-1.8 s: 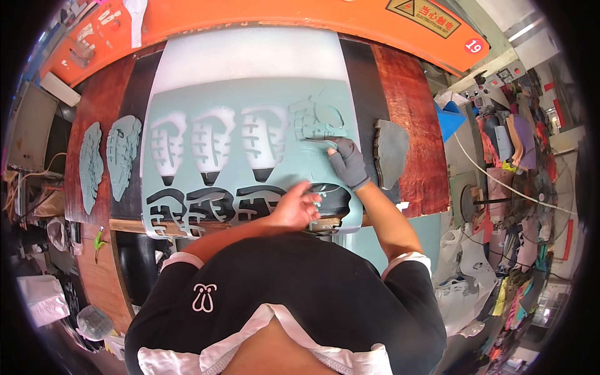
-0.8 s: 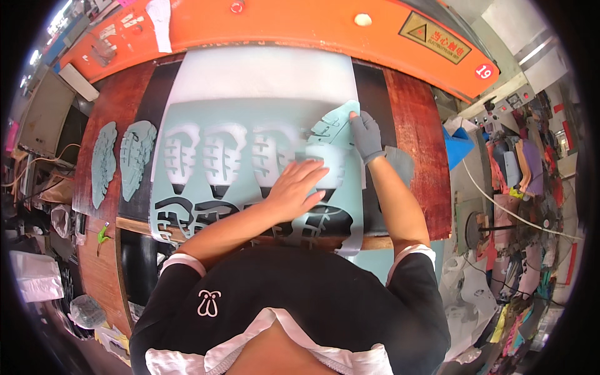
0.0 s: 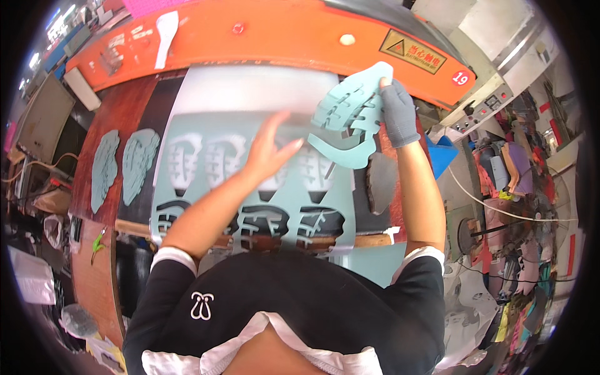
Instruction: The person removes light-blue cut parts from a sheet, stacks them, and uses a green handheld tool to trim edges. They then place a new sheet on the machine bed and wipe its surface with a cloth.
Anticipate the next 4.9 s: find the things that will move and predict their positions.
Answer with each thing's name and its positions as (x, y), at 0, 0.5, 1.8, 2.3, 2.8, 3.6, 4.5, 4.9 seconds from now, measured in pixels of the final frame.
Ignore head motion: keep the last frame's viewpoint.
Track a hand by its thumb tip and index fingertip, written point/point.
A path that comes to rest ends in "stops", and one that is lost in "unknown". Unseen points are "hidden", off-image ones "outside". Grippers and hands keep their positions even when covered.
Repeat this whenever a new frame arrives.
light-blue slotted cut piece: (351, 114) (250, 142) (124, 139) (116, 118) (131, 105) (144, 89) (144, 159) (148, 160)
left hand: (298, 146)/(291, 120) (244, 125)/(250, 111) (119, 171)/(106, 153) (107, 128)/(128, 110) (152, 148)/(164, 140) (128, 172)/(126, 167) (135, 169)/(142, 176) (145, 173)/(147, 182)
right hand: (382, 79)/(373, 91) (260, 106)/(259, 101) (140, 80)/(145, 74) (115, 60)/(103, 62) (131, 71)/(138, 63) (144, 78)/(150, 79) (155, 198)/(145, 177) (155, 196)/(146, 174)

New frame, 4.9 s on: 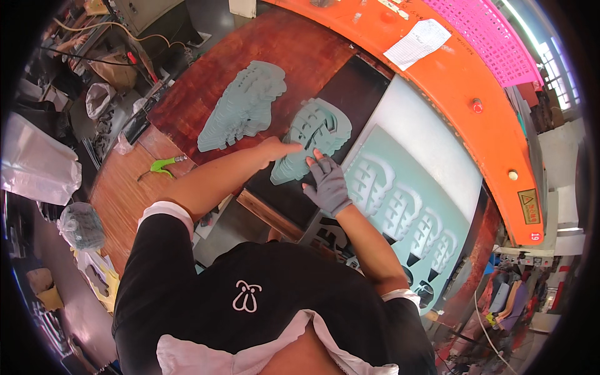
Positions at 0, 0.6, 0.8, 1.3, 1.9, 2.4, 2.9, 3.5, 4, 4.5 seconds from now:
stack of light-blue cut pieces: (311, 141) (313, 138) (301, 140) (294, 169) (301, 174) (299, 175) (307, 171) (277, 211) (279, 215) (132, 222)
left hand: (298, 147)/(284, 150) (308, 151)/(304, 145) (282, 160)/(276, 138) (270, 187)/(270, 162) (272, 182)/(282, 158) (274, 181)/(271, 155) (288, 195)/(280, 168) (269, 235)/(274, 222) (273, 229)/(284, 220) (155, 229)/(164, 225)
right hand: (306, 186)/(311, 159) (308, 182)/(314, 158) (340, 146)/(353, 130) (304, 152)/(304, 138) (315, 175)/(318, 152) (319, 160)/(327, 145) (329, 147)/(330, 137) (295, 184)/(301, 172) (299, 186)/(298, 185) (165, 153)/(173, 152)

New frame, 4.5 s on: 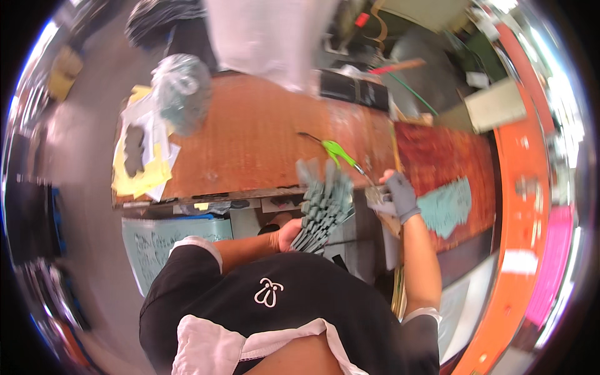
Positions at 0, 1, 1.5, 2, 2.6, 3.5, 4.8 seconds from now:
stack of light-blue cut pieces: (323, 206) (297, 160) (440, 219) (431, 274) (435, 265) (486, 263) (475, 274)
green air blow gun: (337, 152) (348, 223) (369, 302) (362, 322) (375, 332) (389, 322) (413, 326)
left hand: (313, 219)/(329, 227) (289, 161)/(300, 170) (449, 198)/(447, 215) (437, 259)/(433, 269) (432, 248)/(436, 246) (503, 243)/(493, 264) (482, 253)/(483, 278)
right hand: (386, 174)/(383, 174) (350, 230)/(341, 219) (358, 300)/(365, 289) (358, 321)/(360, 326) (365, 324)/(366, 326) (381, 314)/(387, 312) (399, 317)/(403, 307)

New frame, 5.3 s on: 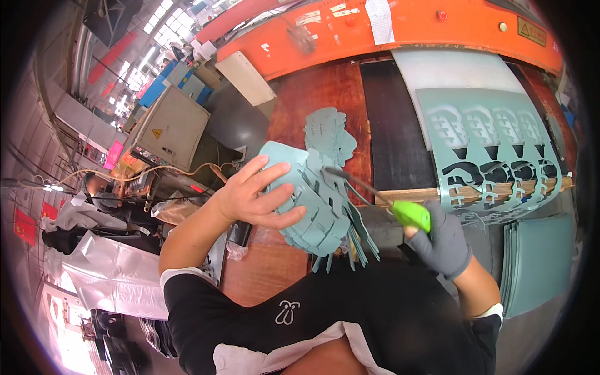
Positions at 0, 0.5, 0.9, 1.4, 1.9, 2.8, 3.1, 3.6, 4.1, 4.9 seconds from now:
stack of light-blue cut pieces: (311, 202) (252, 144) (270, 192) (265, 248) (271, 282) outside (250, 335) (270, 314) (258, 326) (215, 335)
green air blow gun: (411, 215) (419, 193) (383, 213) (431, 198) (362, 241) (282, 220) (278, 224) stops
left hand: (291, 199)/(301, 210) (244, 154)/(237, 139) (259, 192)/(265, 179) (252, 247)/(247, 225) (258, 291)/(251, 279) outside (247, 341)/(251, 340) (265, 317)/(271, 317) (266, 335)/(253, 334) (206, 339)/(205, 335)
right hand: (404, 233)/(420, 213) (419, 207)/(424, 198) (385, 228)/(390, 210) (430, 208)/(437, 208) (372, 248)/(372, 234) (292, 222)/(290, 208) (308, 282)/(312, 282) (290, 301)/(277, 288) (300, 319)/(286, 317) (257, 306)/(239, 292)

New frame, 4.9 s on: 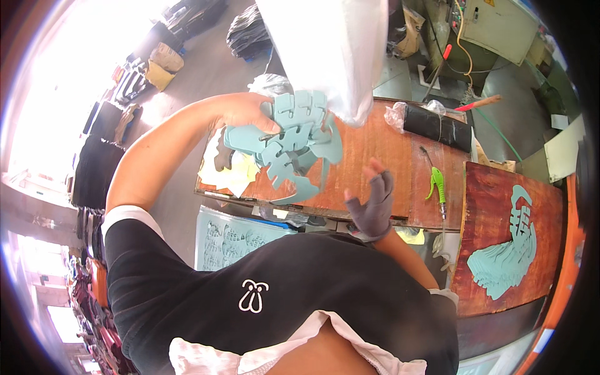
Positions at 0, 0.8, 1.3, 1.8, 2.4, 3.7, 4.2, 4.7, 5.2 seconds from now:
stack of light-blue cut pieces: (291, 141) (302, 133) (287, 129) (288, 153) (290, 153) (296, 146) (317, 153) (327, 150) (327, 157)
left hand: (280, 135)/(284, 119) (293, 128)/(299, 116) (280, 135)/(285, 117) (274, 161)/(283, 145) (285, 147)/(293, 148) (271, 144)/(296, 138) (295, 139)/(315, 145) (298, 150)/(328, 144) (291, 170)/(321, 146)
right hand: (348, 191)/(367, 168) (318, 194)/(314, 187) (373, 158)/(363, 145) (359, 141)/(352, 153) (341, 193)/(336, 200) (376, 155)/(366, 142) (393, 154)/(383, 150) (395, 165)/(384, 154) (388, 176)/(375, 169)

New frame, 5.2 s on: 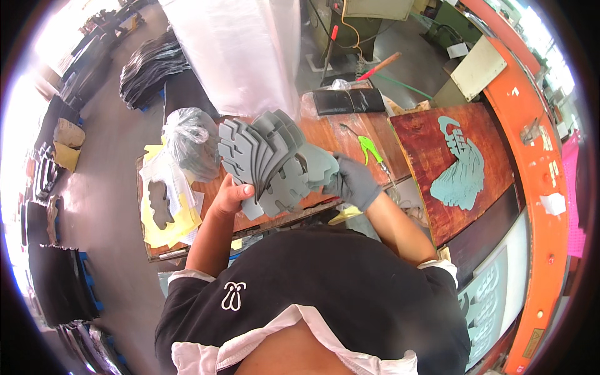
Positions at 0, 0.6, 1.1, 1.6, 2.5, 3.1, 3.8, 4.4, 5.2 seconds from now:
stack of light-blue cut pieces: (274, 164) (274, 164) (294, 160) (350, 202) (356, 157) (292, 153) (290, 185) (291, 184) (298, 185)
left hand: (249, 189)/(263, 156) (262, 168)/(272, 161) (276, 174)/(281, 146) (305, 206)/(328, 181) (322, 184)/(326, 149) (267, 167)/(271, 157) (280, 189)/(269, 172) (302, 192)/(290, 176) (273, 179)/(273, 177)
right hand: (334, 157)/(318, 157) (313, 176)/(300, 187) (309, 172)/(292, 161) (381, 122)/(368, 114) (415, 118)/(371, 121) (339, 152)/(329, 136) (308, 182)/(319, 176) (307, 173)/(309, 174) (310, 181)/(308, 188)

